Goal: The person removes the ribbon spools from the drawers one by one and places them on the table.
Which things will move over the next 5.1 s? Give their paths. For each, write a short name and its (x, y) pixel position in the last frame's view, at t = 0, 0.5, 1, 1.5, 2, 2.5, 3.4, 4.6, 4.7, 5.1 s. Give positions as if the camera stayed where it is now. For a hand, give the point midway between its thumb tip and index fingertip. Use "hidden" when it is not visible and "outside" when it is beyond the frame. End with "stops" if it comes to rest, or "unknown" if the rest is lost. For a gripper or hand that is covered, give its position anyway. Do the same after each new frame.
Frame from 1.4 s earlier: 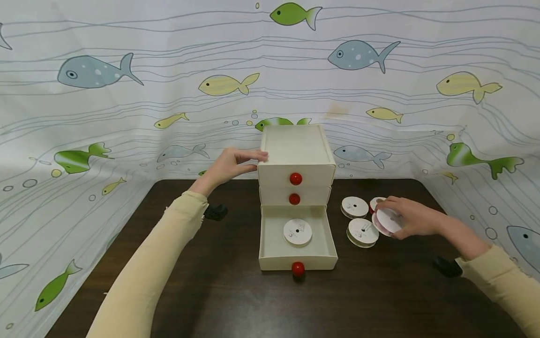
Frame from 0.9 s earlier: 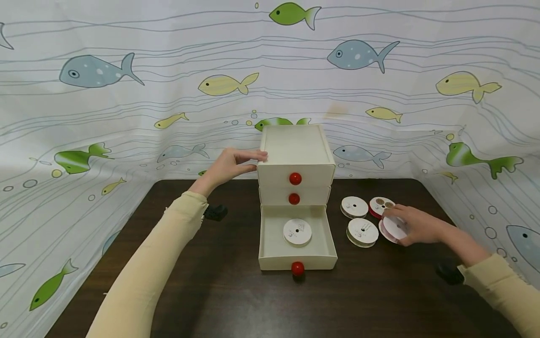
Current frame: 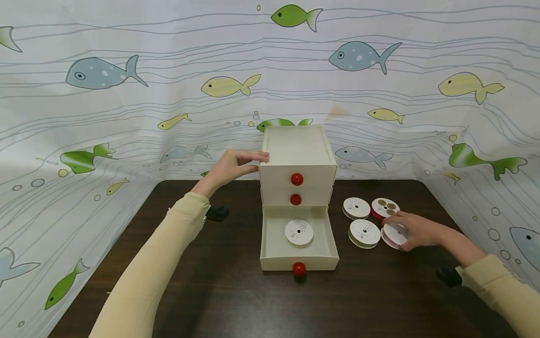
right hand: (389, 240) (388, 240) (390, 240) (391, 239) (391, 232) (380, 219) (324, 227) (293, 239) (292, 241) (285, 246)

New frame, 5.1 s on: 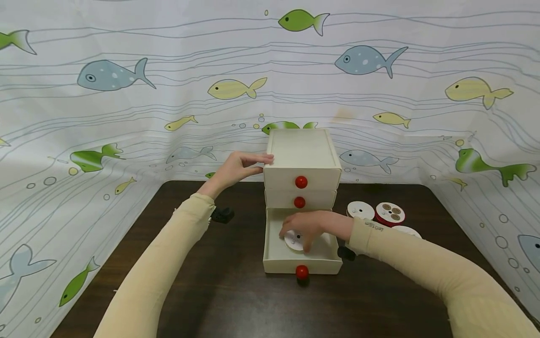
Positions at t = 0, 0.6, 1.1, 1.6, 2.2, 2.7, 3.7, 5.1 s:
cream ribbon spool: (297, 238) (292, 240) (291, 242) (294, 238) (306, 234) (329, 233) (374, 256) (380, 275)
right hand: (289, 248) (284, 250) (283, 250) (285, 246) (297, 243) (318, 238) (362, 260) (369, 280)

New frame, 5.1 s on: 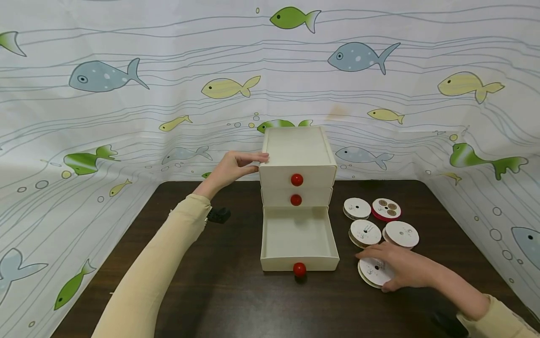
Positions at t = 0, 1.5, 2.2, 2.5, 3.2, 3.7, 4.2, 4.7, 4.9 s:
cream drawer with red knob: (299, 247) (299, 247) (299, 247) (299, 247) (299, 247) (297, 246) (297, 238) (296, 231) (296, 227)
right hand: (366, 276) (365, 269) (337, 262) (326, 263) (307, 279) (296, 277) (295, 266) (294, 252) (294, 246)

